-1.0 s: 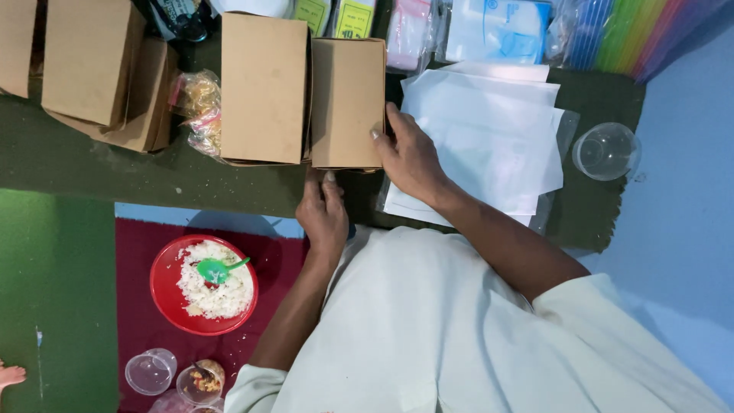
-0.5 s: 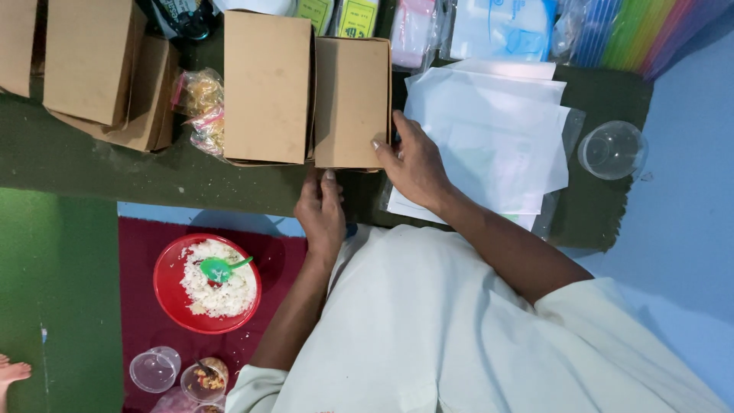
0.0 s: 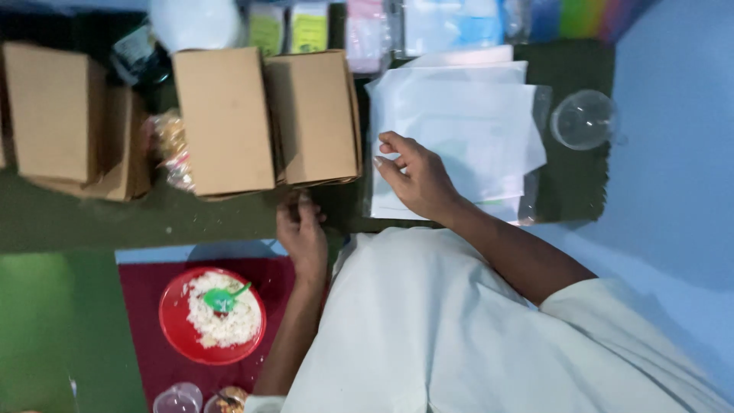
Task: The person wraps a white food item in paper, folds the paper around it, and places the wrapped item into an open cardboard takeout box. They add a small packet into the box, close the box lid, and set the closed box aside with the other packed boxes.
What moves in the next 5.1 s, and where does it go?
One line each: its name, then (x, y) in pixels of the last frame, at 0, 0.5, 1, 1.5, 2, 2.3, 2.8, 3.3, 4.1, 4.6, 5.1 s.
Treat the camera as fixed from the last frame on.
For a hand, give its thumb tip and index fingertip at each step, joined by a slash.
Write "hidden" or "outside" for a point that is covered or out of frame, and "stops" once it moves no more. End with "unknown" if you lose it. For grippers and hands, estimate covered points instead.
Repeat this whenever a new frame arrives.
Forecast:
clear plastic cup: (583, 120) (584, 123) (578, 129) (462, 156) (327, 263) (305, 289) (301, 274) (300, 268) (298, 290) (279, 356) (277, 358)
left hand: (302, 196)/(302, 198) (333, 216)/(337, 230) (355, 223)/(359, 220) (352, 231)/(356, 227) (314, 273)/(304, 237) (296, 298)/(280, 268) (342, 313)/(344, 307) (404, 328)/(414, 326) (394, 341)/(399, 333) (325, 390)/(348, 382) (367, 354)/(375, 351)
right hand: (379, 163)/(381, 136) (600, 129)/(604, 155) (591, 145)/(577, 155) (492, 156)/(490, 139) (339, 245)/(323, 227) (304, 275)/(288, 263) (292, 257)/(286, 256) (290, 256)/(289, 248) (289, 279)/(286, 276) (269, 351)/(265, 346) (262, 353)/(262, 352)

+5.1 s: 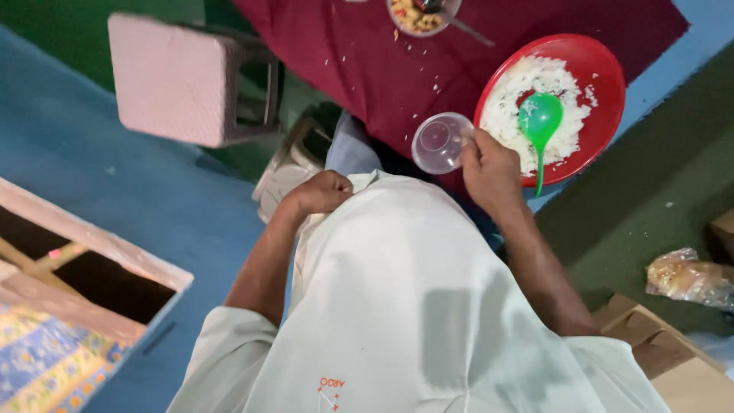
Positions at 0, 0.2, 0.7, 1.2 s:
clear plastic cup: (443, 143) (444, 148) (413, 111) (417, 89)
left hand: (350, 197)/(346, 202) (337, 212)/(334, 221) (330, 186)/(316, 192) (314, 143)/(279, 147)
right hand: (467, 143)/(464, 136) (464, 145)/(462, 144) (431, 119)/(430, 105) (422, 124)/(428, 132)

